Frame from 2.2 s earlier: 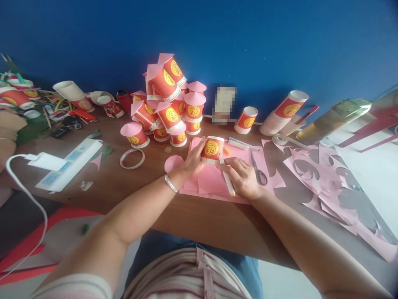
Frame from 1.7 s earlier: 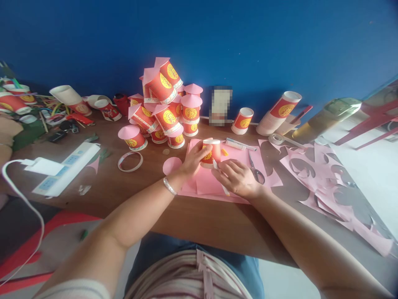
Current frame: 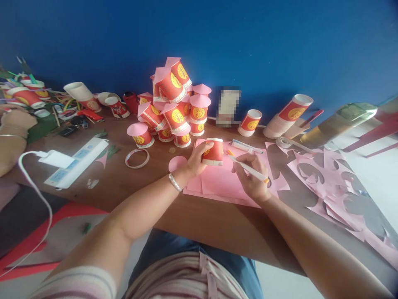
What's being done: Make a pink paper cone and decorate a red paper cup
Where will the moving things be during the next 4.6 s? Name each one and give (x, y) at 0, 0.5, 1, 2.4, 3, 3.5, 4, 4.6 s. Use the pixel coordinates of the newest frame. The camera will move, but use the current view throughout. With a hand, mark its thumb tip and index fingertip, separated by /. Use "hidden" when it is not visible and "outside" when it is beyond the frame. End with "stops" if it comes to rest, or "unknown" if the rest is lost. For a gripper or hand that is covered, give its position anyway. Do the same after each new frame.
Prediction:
red paper cup: (213, 152) (214, 154) (214, 152) (222, 168) stops
white marker with orange end: (251, 170) (243, 184) (243, 184) (256, 150) (247, 151) (240, 149) stops
orange marker cap: (231, 154) (231, 154) (231, 154) (229, 146) (226, 148) stops
left hand: (214, 153)/(211, 147) (217, 158)/(216, 149) (217, 152)/(216, 145) (229, 150)/(230, 150) (229, 151)/(227, 149) (229, 151)/(226, 149) (226, 151)/(225, 149) (220, 146)/(221, 146)
right hand: (235, 163)/(236, 164) (226, 174)/(227, 176) (228, 172)/(224, 169) (250, 146)/(246, 146) (245, 147)/(244, 154) (246, 145)/(244, 149) (241, 153)/(238, 153) (253, 143)/(251, 144)

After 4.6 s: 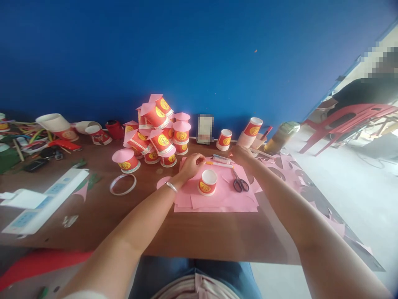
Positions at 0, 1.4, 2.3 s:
left hand: (204, 162)/(204, 162) (208, 161)/(208, 160) (203, 154)/(207, 156)
right hand: (230, 156)/(228, 157) (224, 162)/(221, 161) (239, 154)/(236, 156)

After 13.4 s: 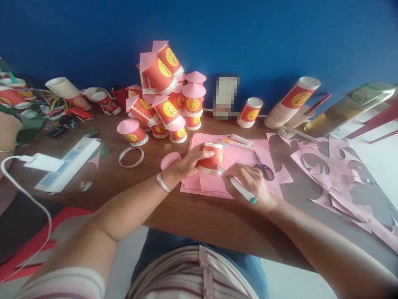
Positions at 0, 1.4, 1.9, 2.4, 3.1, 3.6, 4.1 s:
white marker with green end: (242, 189) (243, 188) (243, 190) (241, 199) (241, 194) stops
right hand: (227, 175)/(227, 182) (228, 174)/(226, 180) (228, 175)/(228, 183) (225, 183)/(223, 191) (226, 179)/(224, 185) (225, 178)/(224, 184) (224, 180)/(224, 187)

